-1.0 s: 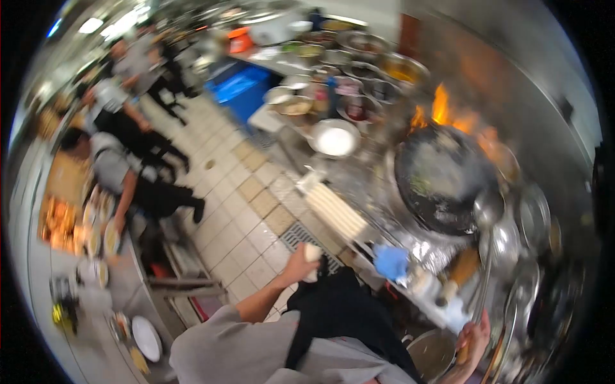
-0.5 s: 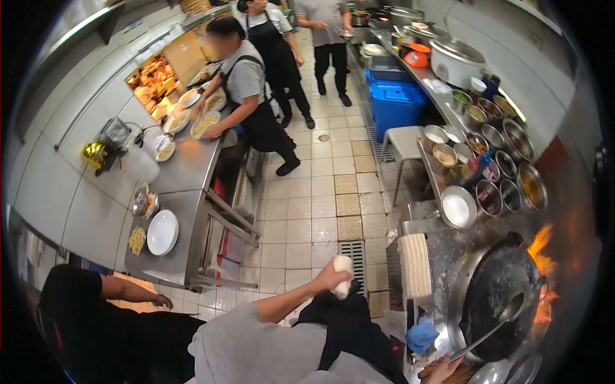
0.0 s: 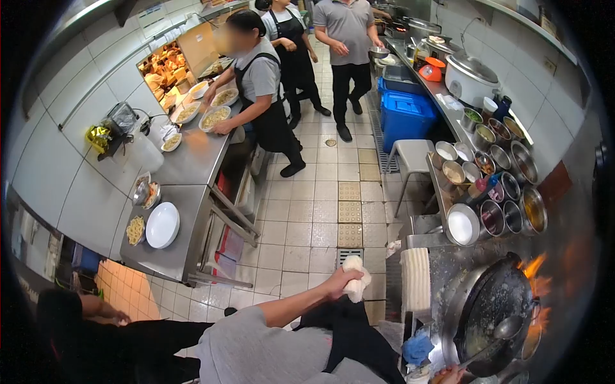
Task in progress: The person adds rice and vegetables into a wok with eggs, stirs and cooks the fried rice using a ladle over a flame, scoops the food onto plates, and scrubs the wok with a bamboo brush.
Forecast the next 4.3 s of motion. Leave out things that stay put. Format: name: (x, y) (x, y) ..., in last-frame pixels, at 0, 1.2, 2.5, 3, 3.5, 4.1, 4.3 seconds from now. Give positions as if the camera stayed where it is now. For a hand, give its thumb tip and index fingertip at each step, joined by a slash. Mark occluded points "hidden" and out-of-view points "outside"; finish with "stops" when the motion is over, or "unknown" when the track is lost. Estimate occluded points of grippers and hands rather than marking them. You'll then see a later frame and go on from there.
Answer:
white cloth: (356, 276) (462, 323) (469, 313) (465, 312) (464, 319) (447, 322) (412, 315)
metal ladle with wooden handle: (476, 356) (480, 345) (476, 336) (475, 329) (474, 324) (472, 326) (460, 313)
bamboo wok brush: outside outside outside (501, 327) (485, 333) (501, 353) (489, 345)
left hand: (360, 275)/(363, 272) (470, 314)/(470, 330) (478, 306)/(477, 320) (474, 305)/(473, 317) (471, 319)/(471, 325) (442, 327)/(452, 321) (403, 310)/(426, 319)
right hand: (463, 362)/(456, 363) (459, 362)/(465, 355) outside (487, 352)/(496, 344) (482, 357)/(493, 349) (490, 368)/(499, 366) (481, 372)/(486, 371)

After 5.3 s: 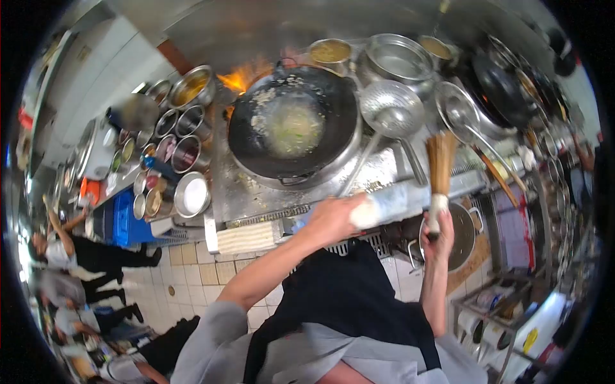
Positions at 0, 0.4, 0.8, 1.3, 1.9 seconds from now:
white cloth: (363, 212) (367, 215) (267, 262) (230, 289) (232, 297)
bamboo wok brush: (440, 180) (395, 120) (256, 107) (265, 144) (293, 126)
left hand: (359, 225)/(366, 196) (375, 221)/(376, 206) (265, 262)/(269, 247) (227, 286)/(229, 277) (230, 295)/(229, 286)
right hand: (442, 210)/(440, 203) (404, 172)/(416, 151) (266, 124)/(270, 115) (286, 151)/(284, 136) (319, 135)/(312, 120)

